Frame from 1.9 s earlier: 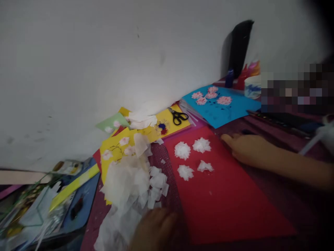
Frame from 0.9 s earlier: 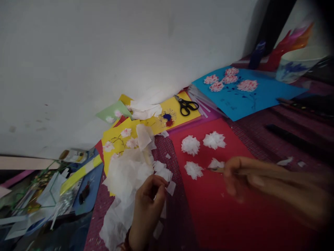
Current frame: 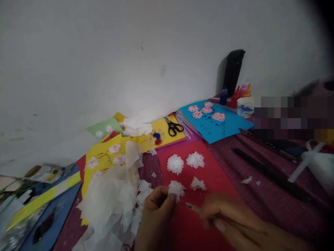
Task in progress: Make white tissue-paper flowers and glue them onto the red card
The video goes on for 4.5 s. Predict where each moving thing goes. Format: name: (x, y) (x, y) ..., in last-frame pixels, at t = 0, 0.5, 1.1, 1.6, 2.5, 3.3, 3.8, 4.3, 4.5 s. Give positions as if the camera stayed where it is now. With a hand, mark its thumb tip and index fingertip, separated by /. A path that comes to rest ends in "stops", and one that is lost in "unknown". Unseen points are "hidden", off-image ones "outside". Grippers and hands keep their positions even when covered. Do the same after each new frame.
wooden pencil-like stick: (232, 224) (223, 222) (226, 204) (240, 204) (229, 226) (234, 192) (238, 188) (240, 237) (237, 246)
small white tissue square: (175, 195) (180, 197) (185, 204) (204, 188) (201, 188) hidden hidden hidden hidden
small white tissue square: hidden hidden hidden hidden hidden hidden hidden (170, 213) (184, 210)
left hand: (176, 194)/(174, 199) (177, 198)/(179, 197) (180, 203)/(181, 200) (199, 189)/(202, 194) (203, 223)/(206, 219) outside/(221, 249) (132, 249)/(143, 236) (166, 208)/(166, 217) (182, 207)/(177, 213)
right hand: (215, 220)/(207, 226) (209, 219)/(201, 223) (204, 208)/(201, 214) (222, 201)/(209, 198) (212, 214)/(205, 208) (220, 192)/(215, 199) (222, 192)/(219, 201) (221, 233)/(210, 226) (218, 240)/(203, 237)

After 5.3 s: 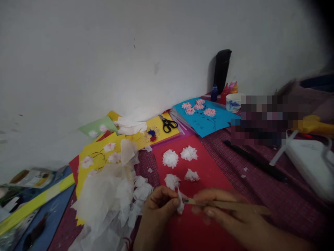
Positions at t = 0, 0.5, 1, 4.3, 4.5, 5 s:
wooden pencil-like stick: (227, 206) (223, 195) (234, 217) hidden hidden hidden
small white tissue square: (180, 202) (195, 209) (199, 196) hidden hidden hidden
small white tissue square: hidden hidden hidden outside (142, 236) (144, 232)
left hand: (180, 201)/(176, 202) (191, 211)/(198, 216) (189, 204)/(192, 198) (130, 231)/(136, 236) (123, 246)/(131, 233) (138, 242)/(146, 233)
right hand: (202, 206)/(191, 206) (206, 190)/(204, 202) (227, 220)/(210, 219) unknown

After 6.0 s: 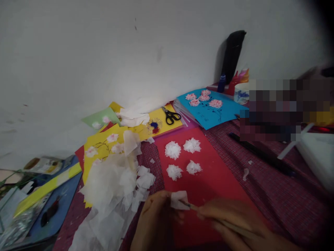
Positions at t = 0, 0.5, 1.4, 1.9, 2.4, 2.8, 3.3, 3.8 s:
wooden pencil-like stick: (224, 223) (242, 219) (244, 216) (245, 215) (233, 202) hidden hidden hidden
small white tissue square: (180, 200) (188, 210) (199, 224) (212, 185) (207, 177) (199, 173) (196, 170) hidden
left hand: (170, 192)/(179, 202) (173, 196)/(184, 206) (199, 216)/(198, 216) (191, 186)/(198, 180) (191, 167)/(194, 171) (190, 165)/(193, 170) (186, 161)/(190, 166) (193, 167)/(192, 167)
right hand: (220, 228)/(200, 217) (224, 216)/(214, 212) unknown

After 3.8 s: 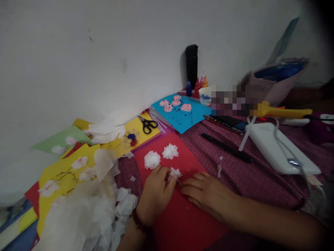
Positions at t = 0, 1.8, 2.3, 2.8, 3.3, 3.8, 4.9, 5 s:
wooden pencil-like stick: hidden hidden hidden hidden (227, 211) (226, 207) (219, 209) (222, 223)
small white tissue square: hidden hidden hidden (137, 228) (176, 196) (176, 210) (185, 225) (181, 224)
left hand: (173, 177)/(173, 177) outside (114, 250)/(117, 249) (134, 230)/(133, 238) (178, 197)/(179, 198) (168, 201)/(175, 205) unknown

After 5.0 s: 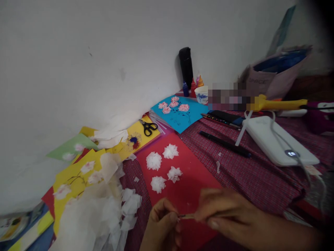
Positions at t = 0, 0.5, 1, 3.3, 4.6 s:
wooden pencil-like stick: (215, 213) (218, 170) (206, 182) (212, 206) (216, 206)
small white tissue square: (179, 217) (187, 178) (179, 177) hidden hidden
small white tissue square: hidden hidden hidden (156, 198) (173, 209)
left hand: (178, 212)/(177, 217) (174, 186)/(179, 185) (172, 182)/(175, 186) (160, 200)/(159, 201) (162, 203)/(174, 199)
right hand: (207, 220)/(197, 224) (206, 170)/(202, 175) (198, 183)/(188, 182) (208, 211)/(193, 204) (204, 207)/(189, 208)

